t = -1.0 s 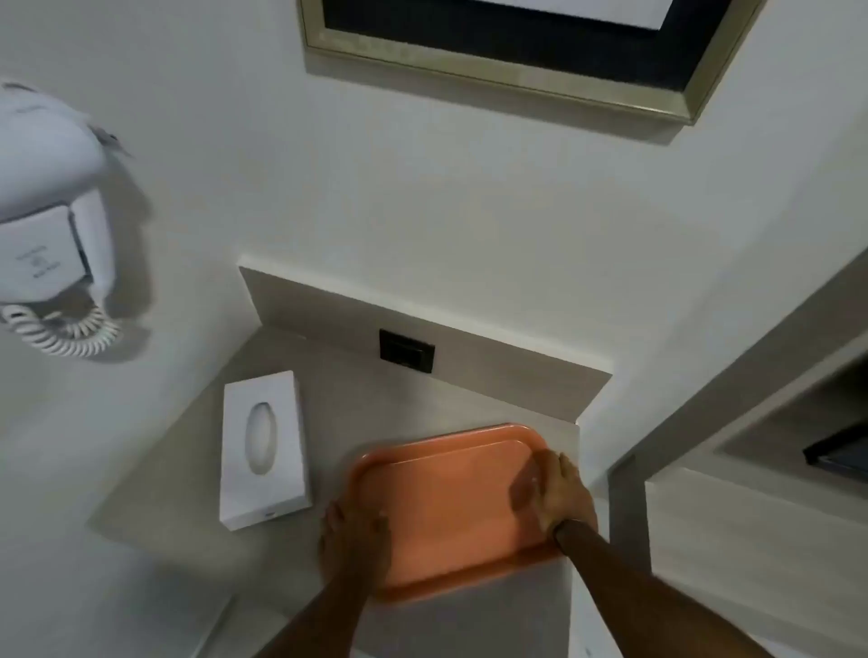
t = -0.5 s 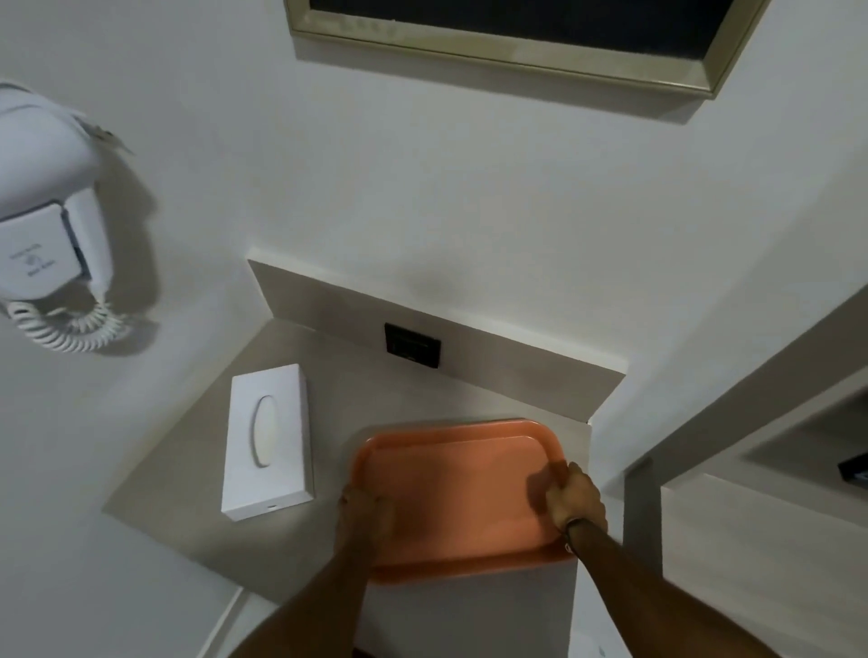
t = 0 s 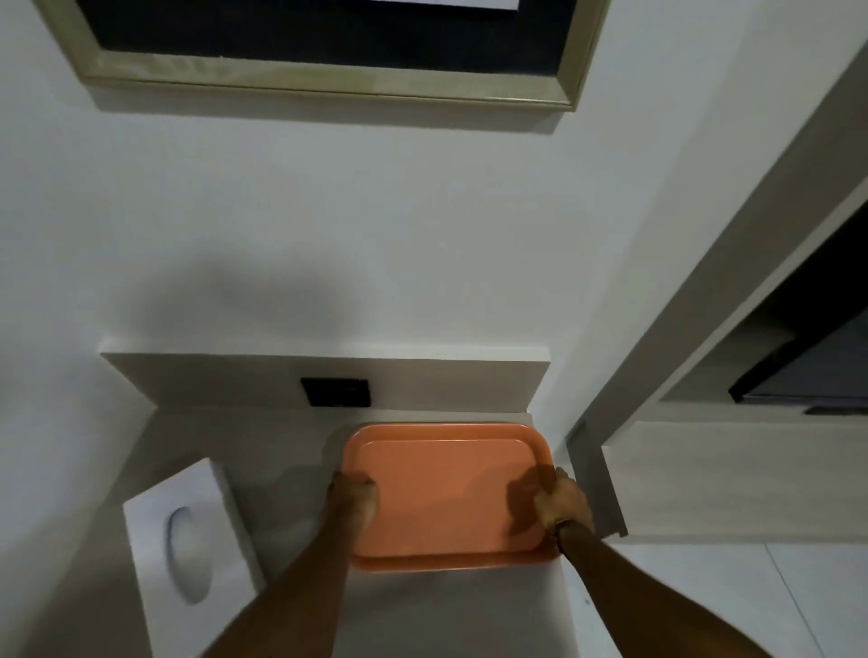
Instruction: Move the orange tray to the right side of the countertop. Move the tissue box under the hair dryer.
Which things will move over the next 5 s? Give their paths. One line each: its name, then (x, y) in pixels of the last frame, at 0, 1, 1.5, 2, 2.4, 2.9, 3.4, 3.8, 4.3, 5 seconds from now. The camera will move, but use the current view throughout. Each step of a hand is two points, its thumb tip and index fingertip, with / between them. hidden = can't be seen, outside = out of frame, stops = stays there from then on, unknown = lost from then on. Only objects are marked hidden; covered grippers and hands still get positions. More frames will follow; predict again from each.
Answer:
orange plastic tray: (449, 495) (452, 495) (459, 470) stops
white tissue box: (190, 559) (190, 559) (190, 559) (190, 559) (190, 559) (190, 558) (187, 524) (171, 482) (165, 474) (148, 477)
left hand: (366, 481)/(348, 483) (442, 622)/(419, 558) (447, 587)/(425, 528) (436, 584)/(409, 525) (289, 648)/(243, 596) (182, 630)/(112, 606) (169, 598)/(122, 556) (134, 542)/(108, 501) (127, 533)/(98, 493) (130, 606)/(119, 535)
right hand: (542, 490)/(543, 487) (476, 617)/(486, 553) (474, 591)/(487, 532) (468, 586)/(479, 522) (364, 633)/(370, 559) (198, 620)/(245, 538) (173, 596)/(211, 542) (154, 538)/(198, 499) (145, 530)/(197, 486) (173, 588)/(150, 523)

